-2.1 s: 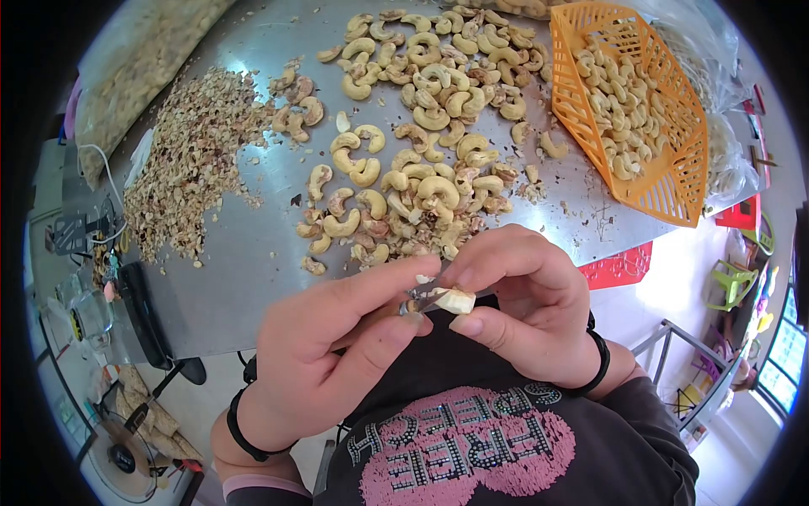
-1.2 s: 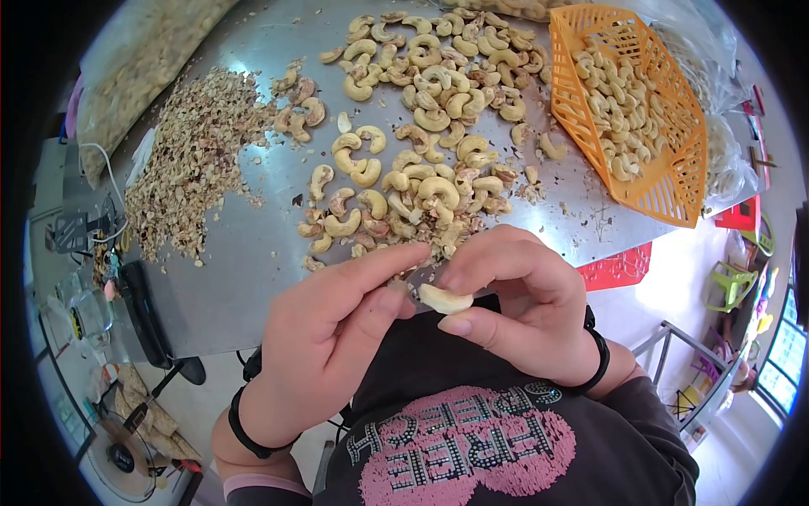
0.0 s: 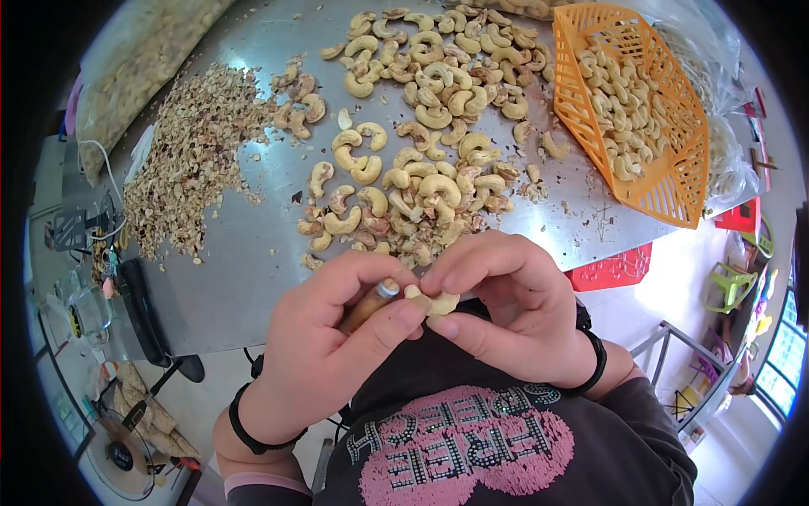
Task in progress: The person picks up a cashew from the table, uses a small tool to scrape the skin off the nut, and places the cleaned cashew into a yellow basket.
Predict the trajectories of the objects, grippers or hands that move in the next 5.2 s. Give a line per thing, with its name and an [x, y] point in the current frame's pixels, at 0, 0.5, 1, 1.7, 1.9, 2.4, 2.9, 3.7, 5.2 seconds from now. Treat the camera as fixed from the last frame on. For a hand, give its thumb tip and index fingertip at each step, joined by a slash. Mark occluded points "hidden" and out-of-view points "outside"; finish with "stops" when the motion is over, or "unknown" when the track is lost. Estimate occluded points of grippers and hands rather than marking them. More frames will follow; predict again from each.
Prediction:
small wooden-handled scraping knife: [383, 292] [327, 285] [320, 173] [367, 242] [408, 287] [419, 293] hidden hidden [432, 305]
cashew nut: [434, 302] [662, 166] hidden hidden hidden hidden hidden hidden hidden
cashew nut: [348, 159] [348, 159] [354, 162] [400, 244] [436, 280] [462, 267] [457, 264] [456, 263] [468, 287]
left hand: [406, 309]/[414, 280] [369, 298]/[373, 258] [336, 190]/[332, 155] [401, 267]/[382, 233] [435, 306]/[421, 265] [409, 306]/[426, 244] [408, 302]/[440, 235] [416, 293]/[433, 237] [426, 323]/[454, 249]
right hand: [445, 332]/[457, 287] [654, 195]/[687, 152] [554, 268]/[581, 215] [460, 294]/[450, 237] [460, 283]/[439, 251] [480, 285]/[483, 246] [463, 284]/[474, 265] [464, 281]/[481, 257] [469, 323]/[458, 254]

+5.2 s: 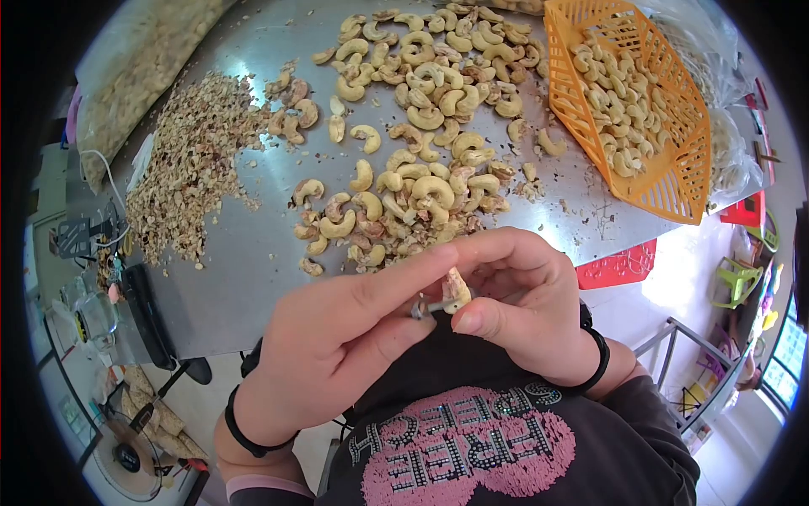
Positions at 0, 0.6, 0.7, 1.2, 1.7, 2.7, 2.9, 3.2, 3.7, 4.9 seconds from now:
small wooden-handled scraping knife: [421, 309] [412, 302] [411, 301] [403, 295] [417, 307] [406, 291] [385, 281] [390, 283] [390, 308] [347, 177]
cashew nut: [455, 291] [455, 305] [455, 307] [460, 289] [451, 301] [438, 276] [436, 285] [438, 296] [443, 298] hidden
left hand: [416, 326]/[442, 253] [403, 320]/[442, 277] [400, 313]/[440, 267] [400, 314]/[422, 246] [412, 325]/[439, 250] [392, 301]/[417, 237] [379, 292]/[405, 240] [417, 308]/[413, 271] [422, 322]/[419, 287] [362, 192]/[342, 180]
right hand: [458, 326]/[447, 257] [453, 338]/[449, 268] [451, 337]/[447, 269] [462, 328]/[448, 251] [455, 336]/[447, 264] [468, 276]/[427, 248] [455, 301]/[440, 260] [449, 308]/[447, 272] [463, 307]/[458, 265] [578, 227]/[592, 193]

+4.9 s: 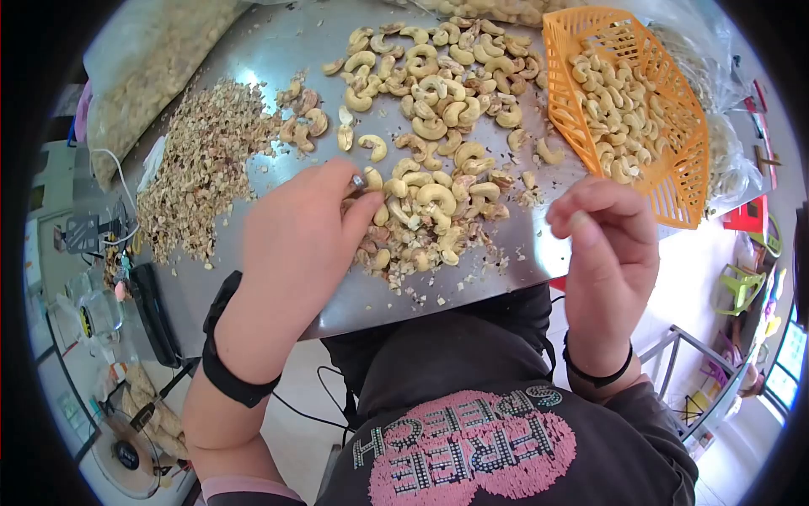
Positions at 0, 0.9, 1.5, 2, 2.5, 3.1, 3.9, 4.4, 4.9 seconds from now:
small wooden-handled scraping knife: [355, 183] [345, 209] [327, 202] [375, 264] [415, 302] [434, 296] [447, 337] [455, 332] [441, 315]
cashew nut: [379, 213] [358, 221] [362, 210] [440, 281] [447, 286] [465, 279] [486, 311] [489, 325] [484, 297]
left hand: [369, 198]/[351, 186] [362, 235]/[343, 206] [356, 226]/[336, 194] [415, 286]/[403, 241] [415, 313]/[418, 239] [431, 313]/[450, 237] [452, 365]/[459, 265] [448, 346]/[479, 276] [437, 335]/[461, 259]
right hand: [570, 230]/[583, 198] [512, 261]/[514, 237] [473, 283]/[471, 259] [455, 290]/[441, 245] [472, 282]/[446, 252] [468, 313]/[446, 250] [500, 352]/[469, 274] [481, 383]/[484, 291] [471, 350]/[481, 256]

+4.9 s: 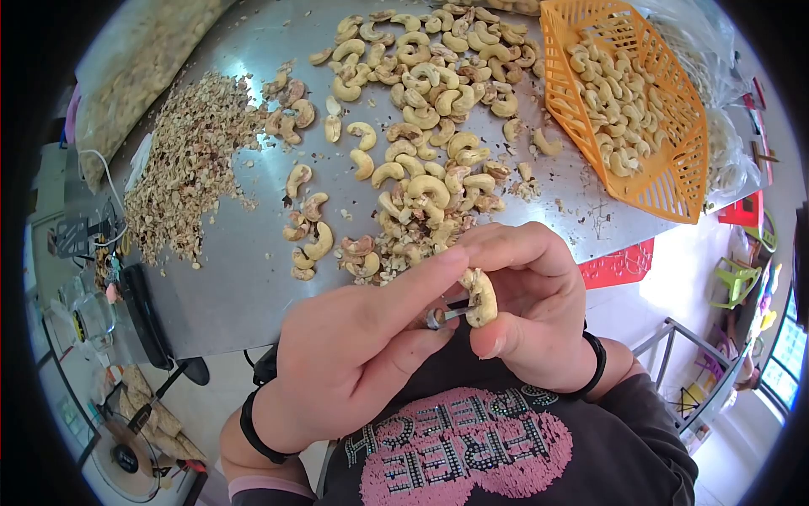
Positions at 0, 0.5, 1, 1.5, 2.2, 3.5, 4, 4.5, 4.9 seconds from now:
small wooden-handled scraping knife: [435, 318] [429, 309] [423, 300] [417, 292] [395, 281] [408, 275] [396, 271] [371, 277] [390, 280]
cashew nut: [480, 297] [473, 319] [463, 300] [450, 286] [445, 272] [443, 270] [436, 259] [434, 279] [443, 269]
left hand: [430, 337]/[455, 257] [423, 333]/[456, 277] [420, 322]/[442, 261] [411, 309]/[429, 238] [393, 296]/[409, 238] [405, 289]/[421, 235] [395, 284]/[408, 248] [402, 292]/[404, 266] [394, 299]/[411, 243]
right hand: [467, 355]/[478, 254] [451, 375]/[476, 280] [446, 352]/[460, 267] [436, 334]/[446, 253] [443, 312]/[450, 246] [444, 295]/[447, 253] [459, 274]/[455, 248] [446, 301]/[435, 256] [455, 295]/[456, 249]

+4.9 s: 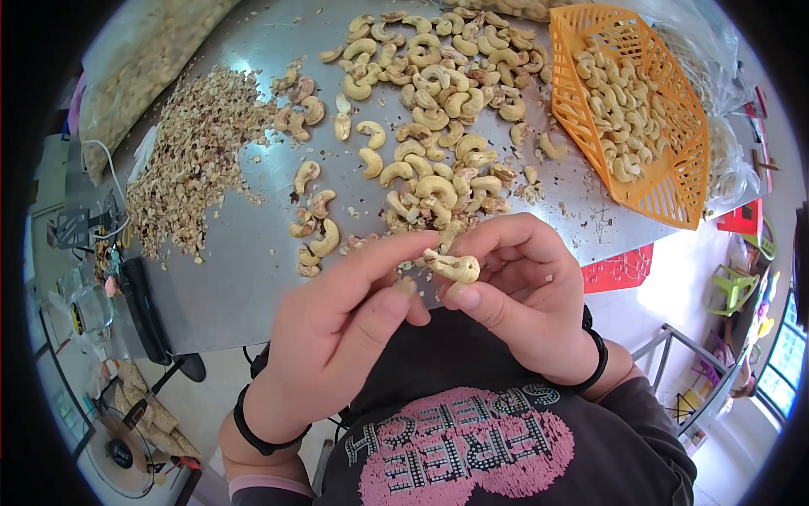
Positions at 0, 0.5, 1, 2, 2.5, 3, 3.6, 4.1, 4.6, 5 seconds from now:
small wooden-handled scraping knife: [401, 277] hidden hidden [424, 311] [379, 289] [424, 297] [414, 286] [419, 290] [426, 301] [415, 293]
cashew nut: [453, 267] [456, 278] [455, 280] [461, 295] [449, 294] [453, 291] [447, 289] [444, 290] [448, 291] [437, 307]
left hand: [404, 296]/[422, 241] [401, 285]/[426, 238] [402, 290]/[428, 240] [418, 325]/[444, 260] [393, 298]/[433, 259] [414, 310]/[441, 257] [409, 309]/[423, 248] [407, 306]/[429, 258] [412, 305]/[433, 254] [411, 303]/[435, 251]
right hand: [464, 292]/[466, 248] [464, 298]/[468, 258] [461, 304]/[466, 256] [479, 269]/[447, 270] [469, 265]/[447, 274] [476, 262]/[453, 271] [469, 263]/[447, 271] [466, 265]/[449, 271] [473, 269]/[454, 270] [460, 286]/[445, 287]

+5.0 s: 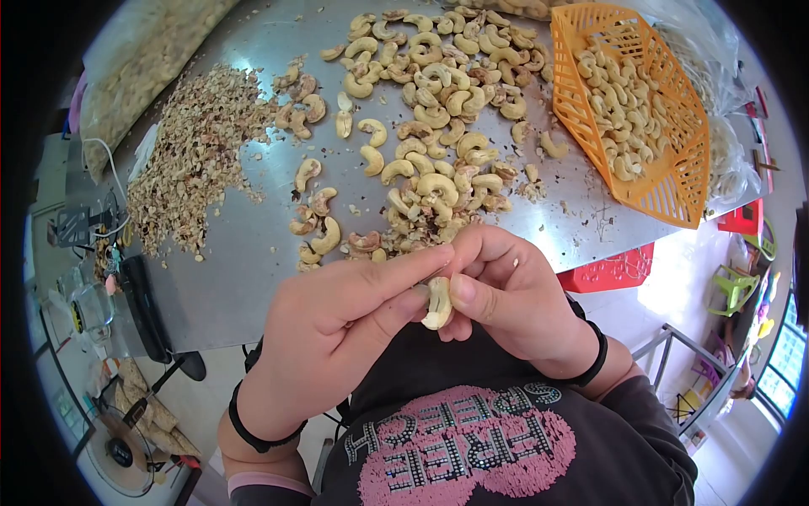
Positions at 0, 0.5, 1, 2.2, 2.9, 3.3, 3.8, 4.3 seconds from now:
small wooden-handled scraping knife: [417, 290] [403, 280] [392, 264] hidden [299, 250] [287, 186] [301, 194] [380, 285]
cashew nut: [439, 304] [452, 268] [437, 270] [443, 268] [672, 133] hidden hidden hidden
cashew nut: [307, 171] [307, 171] [307, 171] [307, 171] [307, 171] [306, 172] [331, 197] [420, 283]
left hand: [413, 300]/[437, 248] [415, 299]/[420, 265] [399, 281]/[411, 244] [390, 282]/[420, 243] [310, 261]/[328, 221] [306, 202]/[294, 165] [316, 213]/[305, 191] [408, 300]/[405, 272]
right hand: [462, 283]/[446, 284] [476, 262]/[461, 241] [466, 285]/[453, 257] [472, 274]/[461, 250] [664, 176]/[680, 155] [569, 239]/[591, 197] [461, 284]/[466, 246] [434, 298]/[425, 285]

